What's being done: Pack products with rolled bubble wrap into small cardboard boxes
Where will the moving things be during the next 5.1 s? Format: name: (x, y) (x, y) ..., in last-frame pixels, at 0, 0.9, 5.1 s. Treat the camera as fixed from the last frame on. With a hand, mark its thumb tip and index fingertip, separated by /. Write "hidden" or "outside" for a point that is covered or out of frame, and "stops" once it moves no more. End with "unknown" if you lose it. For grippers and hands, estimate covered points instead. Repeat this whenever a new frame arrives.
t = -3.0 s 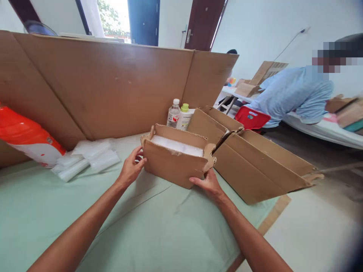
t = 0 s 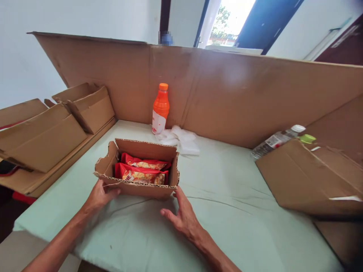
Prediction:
small cardboard box with red snack bags: (139, 171) (149, 180) hidden
curled bubble wrap piece: hidden (186, 133) (226, 157)
left hand: (123, 187)/(117, 174) (137, 187)/(129, 190) unknown
right hand: (163, 209)/(170, 182) (196, 135)/(193, 133) (200, 177)/(198, 177)

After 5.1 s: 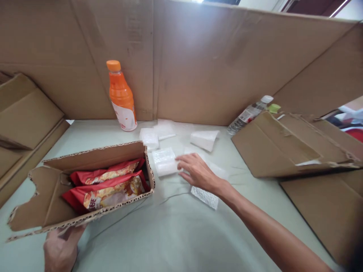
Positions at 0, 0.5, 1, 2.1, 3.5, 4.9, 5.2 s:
small cardboard box with red snack bags: hidden (92, 185) (93, 183) (136, 146) stops
long bubble wrap strip: (165, 162) (167, 181) (165, 201) (176, 187) (177, 229) (176, 226) (175, 238)
right hand: (180, 171)/(178, 172) (168, 203)/(164, 191) (172, 236)/(166, 229) (185, 208)/(180, 198) outside/(193, 257) (188, 271)/(184, 256) outside/(184, 254)

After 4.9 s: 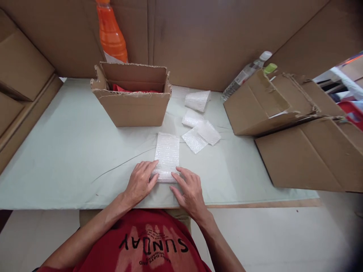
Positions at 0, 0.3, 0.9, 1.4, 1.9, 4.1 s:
small cardboard box with red snack bags: (134, 96) (134, 96) (134, 96) (134, 96) (134, 96) (139, 131)
long bubble wrap strip: (167, 159) (165, 165) (165, 169) (159, 171) (160, 174) hidden
left hand: (156, 173)/(159, 163) (153, 178)/(160, 166) (153, 173)/(158, 162) (152, 173)/(145, 152) (155, 178)/(155, 155) (117, 148)/(129, 146)
right hand: (173, 183)/(171, 174) (173, 182)/(171, 172) (171, 183)/(171, 171) (167, 178)/(165, 170) (161, 182)/(161, 161) unknown

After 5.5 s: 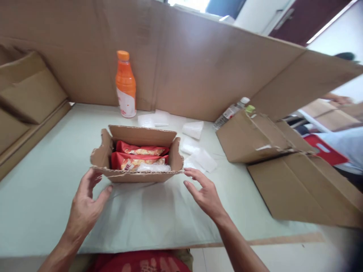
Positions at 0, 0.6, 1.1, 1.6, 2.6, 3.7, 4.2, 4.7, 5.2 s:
small cardboard box with red snack bags: (138, 157) (138, 157) (138, 157) (138, 157) (177, 180) (289, 202) (263, 184) stops
small cardboard box with white and blue snack bags: (10, 132) (10, 132) (10, 132) (10, 132) (10, 132) (10, 132) (10, 132) (10, 132) outside
long bubble wrap strip: (153, 168) (153, 168) (153, 168) (153, 168) (187, 194) hidden hidden hidden hidden
curled bubble wrap piece: (193, 129) (193, 129) (194, 124) (160, 98) (149, 114) stops
flat bubble wrap sheet: (201, 160) (185, 151) (168, 131) stops
small folded bubble wrap piece: (189, 147) (186, 138) (161, 121) (161, 121) hidden hidden hidden hidden hidden
left hand: (108, 183)/(95, 165) (109, 188)/(98, 174) (111, 183)/(103, 178) (114, 182)/(104, 176) (142, 190)/(135, 192) (248, 204)/(246, 181) (225, 222)/(235, 211) (153, 207)/(160, 195) outside
right hand: (192, 177)/(190, 170) (192, 145)/(193, 140) (192, 128)/(200, 120) (171, 102)/(175, 92) (194, 209)/(197, 193) (263, 236)/(282, 233) (245, 238)/(242, 228) (173, 210)/(169, 201) (165, 205)/(161, 199)

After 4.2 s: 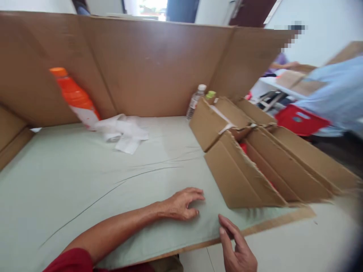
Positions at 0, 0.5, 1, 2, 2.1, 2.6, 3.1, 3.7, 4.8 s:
small cardboard box with white and blue snack bags: hidden outside outside (58, 174) (58, 174) (60, 157) (55, 154) stops
flat bubble wrap sheet: (131, 140) (131, 140) (131, 140) (131, 140) (131, 140) (131, 140) (131, 140) (93, 168) (121, 194)
left hand: (195, 215)/(206, 200) (111, 218)/(123, 203) outside outside (5, 217)/outside (58, 184)/(45, 177) (57, 192)/(37, 185) (109, 200)/(94, 171) (105, 214)/(115, 205)
right hand: (219, 227)/(218, 217) (142, 215)/(138, 207) (132, 212)/(129, 207) (121, 198)/(119, 183) (114, 192)/(114, 175) (114, 169)/(109, 157) (139, 137)/(136, 131) (117, 167)/(97, 173) (139, 196)/(123, 186)

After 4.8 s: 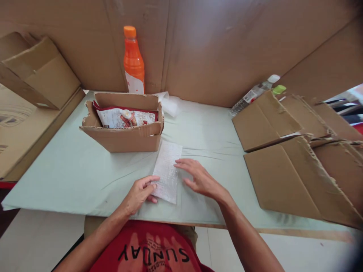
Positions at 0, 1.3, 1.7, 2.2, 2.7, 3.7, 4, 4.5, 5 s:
small cardboard box with white and blue snack bags: (125, 123) (125, 123) (125, 123) (125, 123) (125, 123) (125, 123) (125, 123) (130, 123) (172, 139)
flat bubble wrap sheet: (167, 172) (167, 171) (167, 169) (162, 175) (159, 185) (126, 124) (123, 125) (127, 127) (163, 143)
left hand: (160, 184)/(160, 178) (157, 182)/(164, 177) (159, 184)/(164, 177) (153, 180)/(156, 172) (152, 187)/(148, 166) (140, 184)/(143, 172) (140, 182)/(143, 171) (107, 145)/(96, 133) (138, 152)/(137, 143)
right hand: (184, 177)/(172, 165) (178, 188)/(175, 181) (174, 185)/(168, 180) (171, 187)/(165, 180) (167, 192)/(164, 181) (136, 120)/(136, 124) (134, 120)/(135, 126) (168, 136)/(169, 125) (188, 164)/(188, 160)

